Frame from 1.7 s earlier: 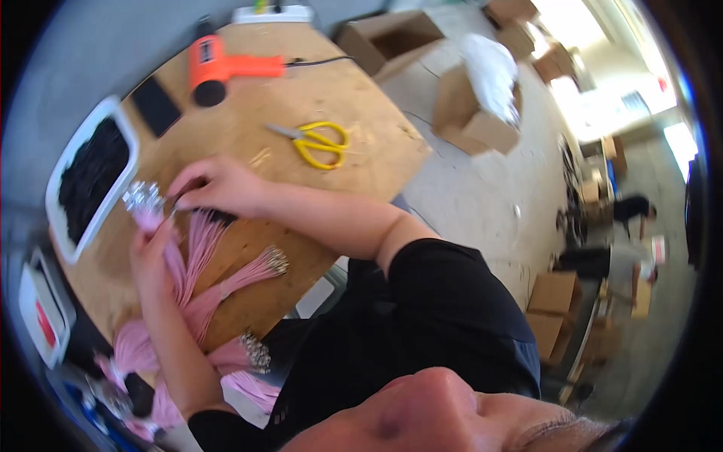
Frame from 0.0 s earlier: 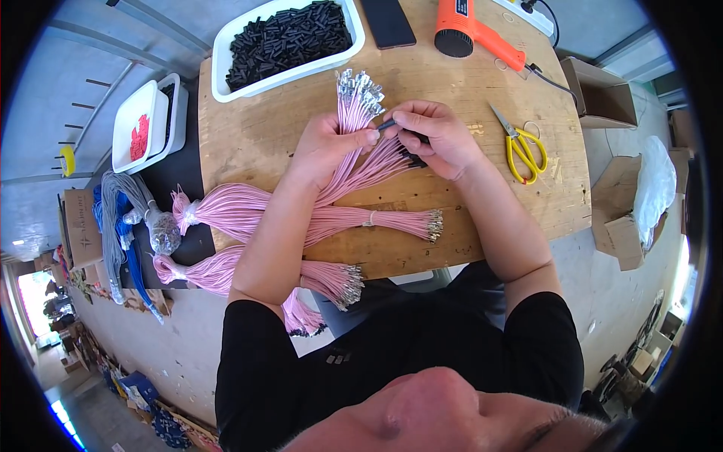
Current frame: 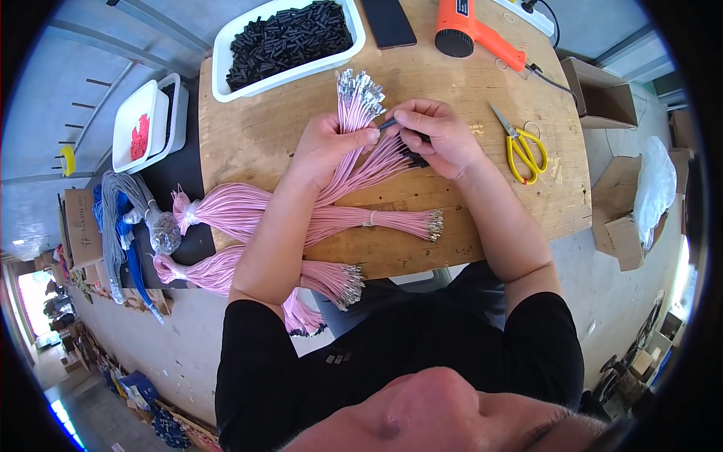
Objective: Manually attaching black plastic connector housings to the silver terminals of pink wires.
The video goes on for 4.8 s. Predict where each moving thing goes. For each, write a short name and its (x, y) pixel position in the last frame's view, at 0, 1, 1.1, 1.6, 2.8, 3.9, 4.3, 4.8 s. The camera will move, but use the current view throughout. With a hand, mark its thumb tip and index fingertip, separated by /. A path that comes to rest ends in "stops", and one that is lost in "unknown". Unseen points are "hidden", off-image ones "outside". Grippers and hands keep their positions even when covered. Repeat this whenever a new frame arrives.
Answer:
right hand: (403, 111)/(394, 112) (397, 119)/(397, 117) (406, 111)/(401, 107) (453, 81)/(444, 74) (413, 107)/(405, 101) (409, 110)/(405, 104) (409, 110)/(405, 105) (416, 102)/(406, 109)

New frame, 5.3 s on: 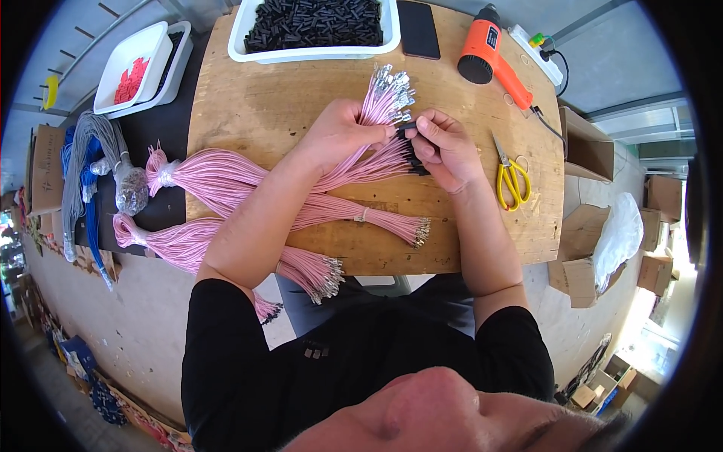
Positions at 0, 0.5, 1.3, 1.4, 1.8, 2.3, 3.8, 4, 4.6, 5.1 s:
black connector housing: hidden hidden hidden hidden (449, 109) (441, 101) (412, 118) stops
right hand: (425, 118)/(416, 120) (425, 118)/(416, 119) (416, 124)/(414, 122) (413, 124)/(412, 124) (451, 110)/(444, 97) (450, 105)/(439, 98) (422, 119)/(416, 112) (422, 119)/(417, 111) (421, 118)/(417, 114) (426, 114)/(419, 113)

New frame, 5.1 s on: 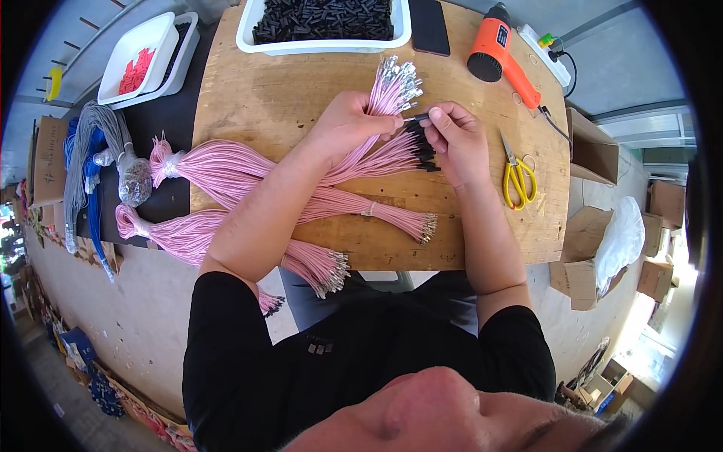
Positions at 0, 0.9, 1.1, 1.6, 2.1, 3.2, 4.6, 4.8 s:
black connector housing: hidden hidden hidden hidden hidden (443, 104) (423, 116) (426, 115)
right hand: (435, 109)/(428, 109) (434, 110)/(424, 117) (434, 112)/(424, 116) (442, 108)/(434, 106) (427, 120)/(423, 117) (451, 108)/(446, 101) (430, 117)/(429, 108) (440, 112)/(432, 108)

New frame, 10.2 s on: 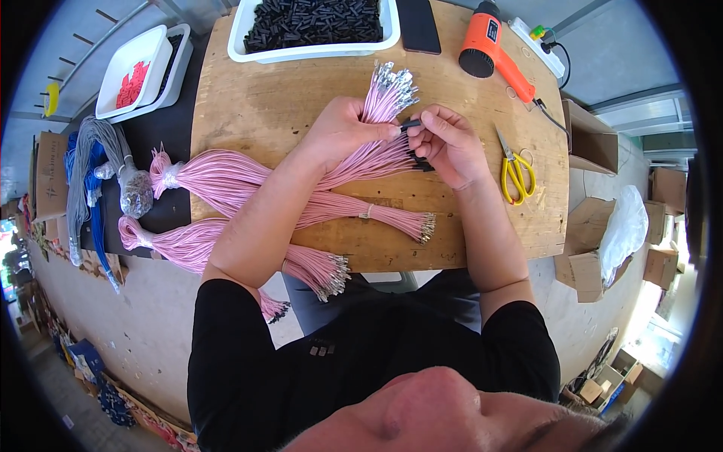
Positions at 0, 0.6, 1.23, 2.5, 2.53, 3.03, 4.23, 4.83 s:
bundle of pink wires with silver terminals: (340, 172) (340, 171) (342, 171) (351, 167) (360, 166) (358, 165) (351, 166) (342, 168)
left hand: (396, 133)/(393, 126) (392, 125)/(390, 118) (397, 128)/(396, 123) (408, 139)/(404, 130) (412, 139)/(408, 130) (415, 132)/(412, 122) (403, 123)/(397, 115) (393, 113)/(390, 113)
right hand: (430, 113)/(420, 118) (445, 104)/(439, 105) (426, 111)/(421, 106) (301, 35)/(290, 19) (306, 34)/(293, 19) (313, 14)/(311, 11) outside (458, 87)/(446, 77)

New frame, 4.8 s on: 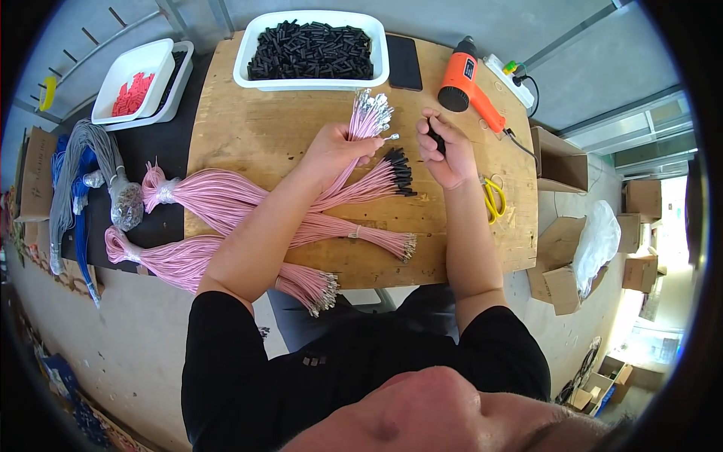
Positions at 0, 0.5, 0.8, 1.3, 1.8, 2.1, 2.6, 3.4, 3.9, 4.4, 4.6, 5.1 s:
handful of black connector housings: (436, 139) (431, 150) (429, 149) (426, 150) (428, 147) (428, 146) (430, 147) (419, 160) (417, 160) (431, 147) (427, 152) (419, 146)
right hand: (436, 121)/(426, 112) (432, 127)/(421, 125) (428, 128)/(419, 128) (412, 139)/(407, 129) (408, 141)/(407, 131) (410, 141)/(408, 131) (410, 141)/(409, 134) (414, 136)/(407, 139) (410, 137)/(401, 140) (432, 130)/(420, 122) (427, 132)/(413, 129) (403, 141)/(403, 144)

